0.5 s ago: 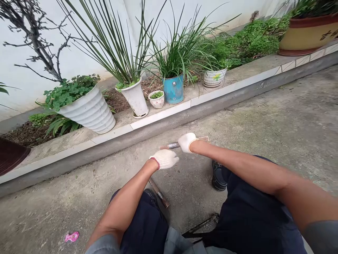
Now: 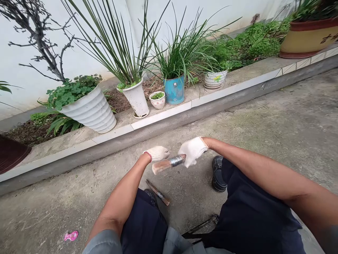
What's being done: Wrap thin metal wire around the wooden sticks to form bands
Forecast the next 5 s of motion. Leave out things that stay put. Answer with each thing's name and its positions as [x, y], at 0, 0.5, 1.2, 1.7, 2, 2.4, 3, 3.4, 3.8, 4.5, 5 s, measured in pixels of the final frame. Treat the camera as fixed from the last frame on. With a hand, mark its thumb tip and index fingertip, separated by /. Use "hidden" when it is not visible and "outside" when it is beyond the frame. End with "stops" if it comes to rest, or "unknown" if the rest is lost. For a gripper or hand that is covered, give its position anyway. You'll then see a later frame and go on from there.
wooden stick with wide silver wire band: [182, 159] [186, 142] [186, 167] [184, 139] [183, 152] [190, 155] [179, 149] [187, 169] [180, 137] [191, 147] [185, 163]
thin metal wire: hidden hidden [177, 161] [177, 156] [178, 153] [178, 150] [177, 153] [176, 154] [174, 143] hidden hidden
left hand: [169, 156]/[165, 158] [179, 157]/[173, 163] [172, 155]/[169, 159] [176, 155]/[171, 161] [169, 155]/[165, 159] [171, 153]/[165, 159] [173, 158]/[169, 161] [170, 155]/[165, 160] [175, 154]/[169, 161] [176, 155]/[169, 161] [170, 155]/[165, 160]
right hand: [188, 169]/[189, 165] [187, 148]/[185, 145] [197, 173]/[196, 170] [184, 146]/[184, 142] [188, 162]/[186, 160] [194, 162]/[193, 160] [182, 159]/[185, 157] [198, 174]/[196, 170] [182, 145]/[185, 143] [191, 154]/[190, 152] [194, 170]/[193, 167]

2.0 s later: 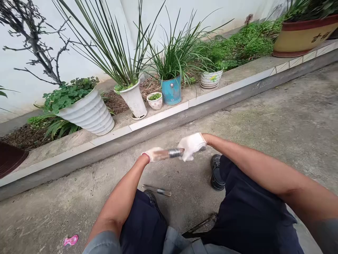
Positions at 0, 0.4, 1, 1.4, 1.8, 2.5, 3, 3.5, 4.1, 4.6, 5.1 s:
wooden stick with wide silver wire band: [181, 152] [188, 155] [177, 149] [185, 169] [178, 137] [189, 146] [183, 163] [178, 136] [180, 149] [182, 162] [187, 157]
thin metal wire: [176, 153] [176, 150] [175, 153] [174, 154] [172, 144] hidden hidden [171, 145] hidden hidden [178, 146]
left hand: [168, 155]/[164, 160] [170, 153]/[164, 160] [172, 158]/[168, 161] [169, 155]/[164, 160] [173, 154]/[167, 161] [174, 155]/[168, 162] [168, 156]/[164, 161] [174, 155]/[169, 162] [180, 159]/[174, 165] [171, 159]/[167, 165] [181, 158]/[176, 166]
right hand: [186, 162]/[185, 160] [192, 162]/[191, 160] [180, 159]/[183, 157] [196, 174]/[194, 170] [180, 145]/[183, 143] [190, 153]/[188, 152] [192, 170]/[191, 167] [181, 144]/[183, 141] unknown

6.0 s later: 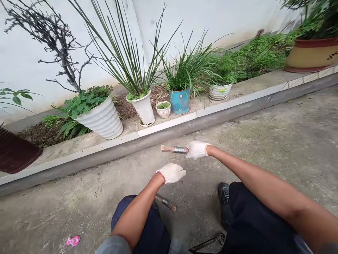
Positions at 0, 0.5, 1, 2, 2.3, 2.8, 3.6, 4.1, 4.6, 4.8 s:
wooden stick with wide silver wire band: [186, 150] [195, 179] [188, 157] [195, 169] [190, 164] [183, 156] [191, 177] [189, 147] [200, 164] [188, 149]
wooden stick with narrow wire winding: [165, 202] [164, 200] [162, 207] hidden hidden [163, 229] [163, 207] [167, 200] [174, 195] [168, 197]
left hand: [185, 173]/[180, 179] [181, 171]/[175, 176] [182, 170]/[178, 176] [207, 232]/[202, 235] [201, 233]/[192, 231] [185, 175]/[178, 166] [182, 177]/[178, 181] [182, 164]/[180, 170] [181, 167]/[176, 173] [184, 172]/[179, 179]
right hand: [189, 160]/[191, 158] [205, 182]/[203, 179] [189, 167]/[190, 167] [196, 181]/[200, 176] unknown

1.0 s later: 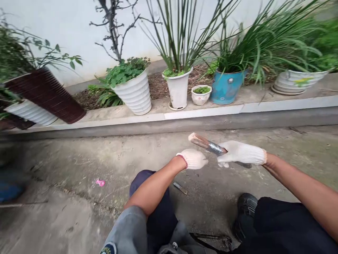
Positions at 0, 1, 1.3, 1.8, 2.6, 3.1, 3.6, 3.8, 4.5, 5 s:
wooden stick with wide silver wire band: [222, 151] [225, 165] [222, 159] [217, 148] [215, 171] [224, 140] [234, 162] [220, 142] [221, 152] [216, 173]
wooden stick with narrow wire winding: [177, 186] hidden hidden [176, 205] [180, 187] [184, 183] [193, 181] [186, 181] [181, 181] [181, 180]
left hand: [208, 161]/[201, 165] [216, 224]/[209, 224] [211, 223]/[200, 216] [214, 168]/[206, 156] [206, 168]/[201, 170] [210, 155]/[205, 161] [208, 158]/[200, 162] [211, 164]/[202, 169] [203, 160]/[195, 165] [195, 157]/[189, 160]
right hand: [220, 162]/[221, 161] [222, 178]/[228, 175] unknown

